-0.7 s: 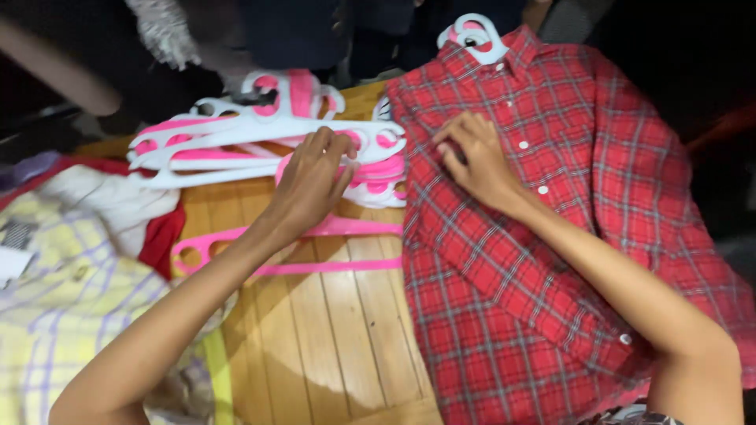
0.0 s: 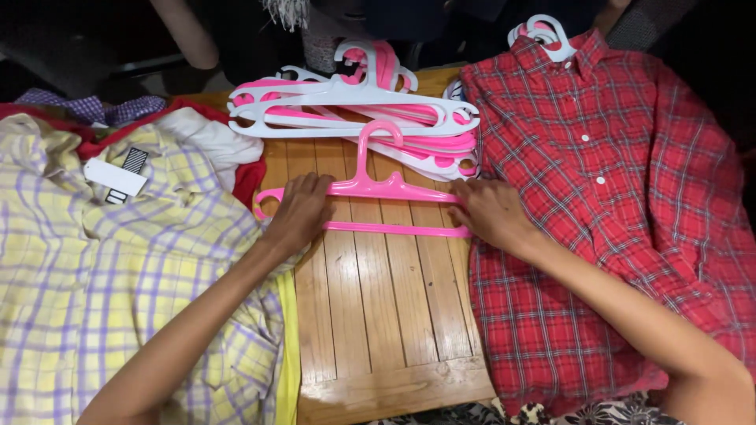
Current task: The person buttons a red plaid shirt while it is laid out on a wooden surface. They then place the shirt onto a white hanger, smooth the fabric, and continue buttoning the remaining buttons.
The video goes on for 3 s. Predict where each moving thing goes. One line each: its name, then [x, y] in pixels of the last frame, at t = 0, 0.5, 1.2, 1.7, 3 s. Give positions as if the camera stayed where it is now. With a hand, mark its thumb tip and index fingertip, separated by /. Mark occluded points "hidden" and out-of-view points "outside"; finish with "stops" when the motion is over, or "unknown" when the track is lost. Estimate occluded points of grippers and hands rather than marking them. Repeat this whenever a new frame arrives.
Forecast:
pink plastic hanger: [372, 192] [358, 184] [396, 103] [362, 103] [347, 98]
left hand: [329, 210]/[333, 183] [316, 193]/[315, 181] [279, 155]/[264, 125] [294, 171]/[281, 143] [293, 173]/[287, 152]
right hand: [453, 211]/[459, 193] [461, 204]/[455, 190] [489, 106]/[484, 94] [451, 119]/[448, 105] [441, 103]/[433, 90]

